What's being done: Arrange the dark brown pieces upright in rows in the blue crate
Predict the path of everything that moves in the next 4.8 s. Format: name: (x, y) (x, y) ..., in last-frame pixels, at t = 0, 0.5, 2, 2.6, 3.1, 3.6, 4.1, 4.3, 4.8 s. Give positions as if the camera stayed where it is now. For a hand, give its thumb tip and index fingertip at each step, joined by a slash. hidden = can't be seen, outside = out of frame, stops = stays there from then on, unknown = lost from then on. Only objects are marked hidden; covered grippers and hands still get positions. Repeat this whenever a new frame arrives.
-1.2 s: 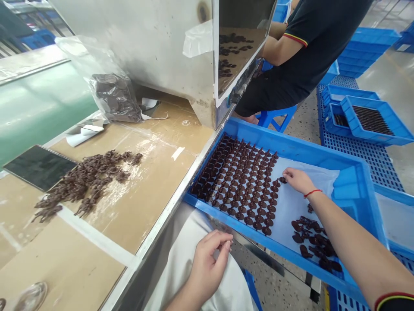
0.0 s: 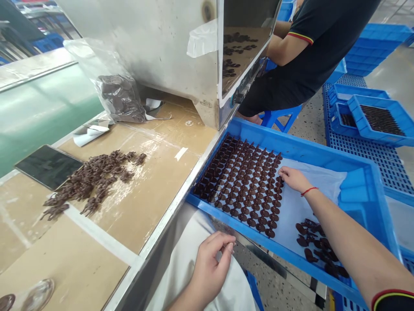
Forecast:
dark brown piece: (316, 208) (316, 208) (316, 208) (312, 202) (305, 192) (298, 184) (282, 172) stops
right hand: (276, 173)/(279, 175) (291, 172)/(292, 170) (315, 192)/(318, 195) (310, 199)/(315, 198) (309, 192)/(314, 192) (295, 179)/(298, 181) (279, 169)/(282, 170) stops

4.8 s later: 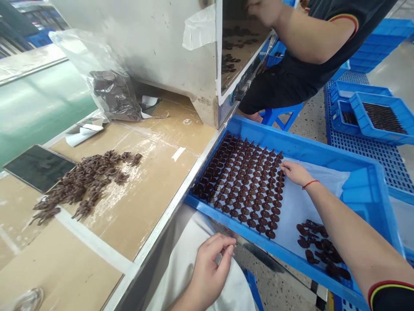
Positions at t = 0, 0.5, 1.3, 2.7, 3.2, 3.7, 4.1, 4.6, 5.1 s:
dark brown piece: (333, 219) (333, 219) (299, 190) (283, 165) stops
right hand: (277, 168)/(280, 169) (323, 195)/(327, 195) (296, 184)/(296, 185) (279, 165)/(281, 163) (278, 163)/(282, 162) (284, 171)/(286, 172) (282, 174)/(284, 174) (281, 175)/(284, 176) (283, 168)/(285, 166)

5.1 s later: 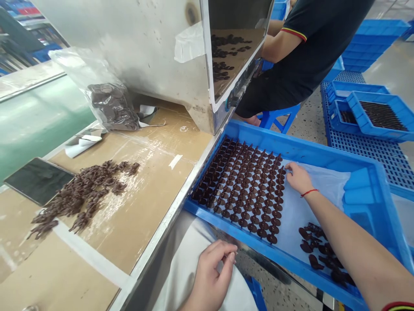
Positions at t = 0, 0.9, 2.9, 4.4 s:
dark brown piece: hidden (318, 221) (300, 182) (300, 182)
left hand: (234, 253)/(240, 255) (233, 251)/(235, 268) (231, 252)/(234, 255) (232, 252)/(236, 252)
right hand: (283, 170)/(285, 168) (313, 216)/(315, 214) unknown

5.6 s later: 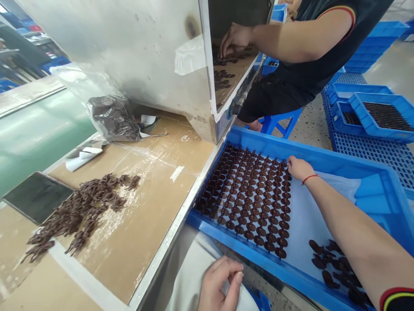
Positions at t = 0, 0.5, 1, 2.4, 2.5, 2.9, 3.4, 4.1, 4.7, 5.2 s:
dark brown piece: hidden hidden hidden hidden hidden hidden hidden (313, 206) (313, 199) (299, 170)

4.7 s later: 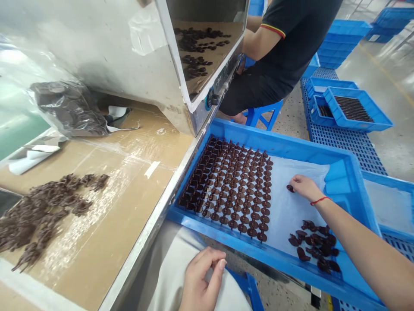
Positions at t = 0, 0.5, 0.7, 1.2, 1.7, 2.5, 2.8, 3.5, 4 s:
dark brown piece: (290, 187) (278, 161) (275, 160) stops
left hand: (222, 260)/(227, 261) (221, 262)/(225, 262) (221, 263)/(225, 263) (221, 263)/(226, 264) (221, 264)/(225, 264) (221, 259)/(227, 261) (221, 262)/(222, 285) (223, 264)/(227, 266) (223, 264)/(228, 266)
right hand: (287, 180)/(291, 185) (275, 156)/(278, 158) (275, 155)/(278, 157) (269, 156)/(272, 156) (277, 157)/(281, 155) (292, 174)/(292, 173) (298, 228)/(298, 227) (290, 215)/(290, 216) (280, 207)/(285, 213)

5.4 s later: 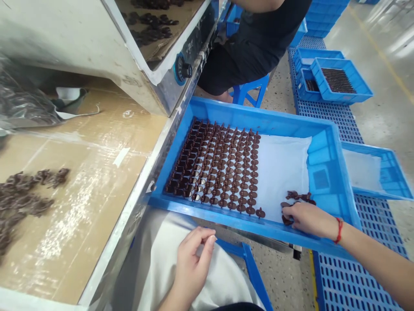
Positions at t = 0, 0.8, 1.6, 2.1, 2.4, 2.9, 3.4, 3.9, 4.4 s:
dark brown piece: (285, 206) (273, 198) (263, 206) stops
dark brown piece: hidden hidden hidden hidden hidden (286, 207) (275, 195) (272, 190) (264, 199)
right hand: (298, 225)/(292, 224) (270, 193)/(273, 193) (258, 200)/(264, 204) (258, 201)/(263, 204) (256, 201)/(262, 204) (282, 196)/(283, 198) (272, 190)/(278, 192) (272, 192)/(274, 192) (258, 193)/(264, 196)

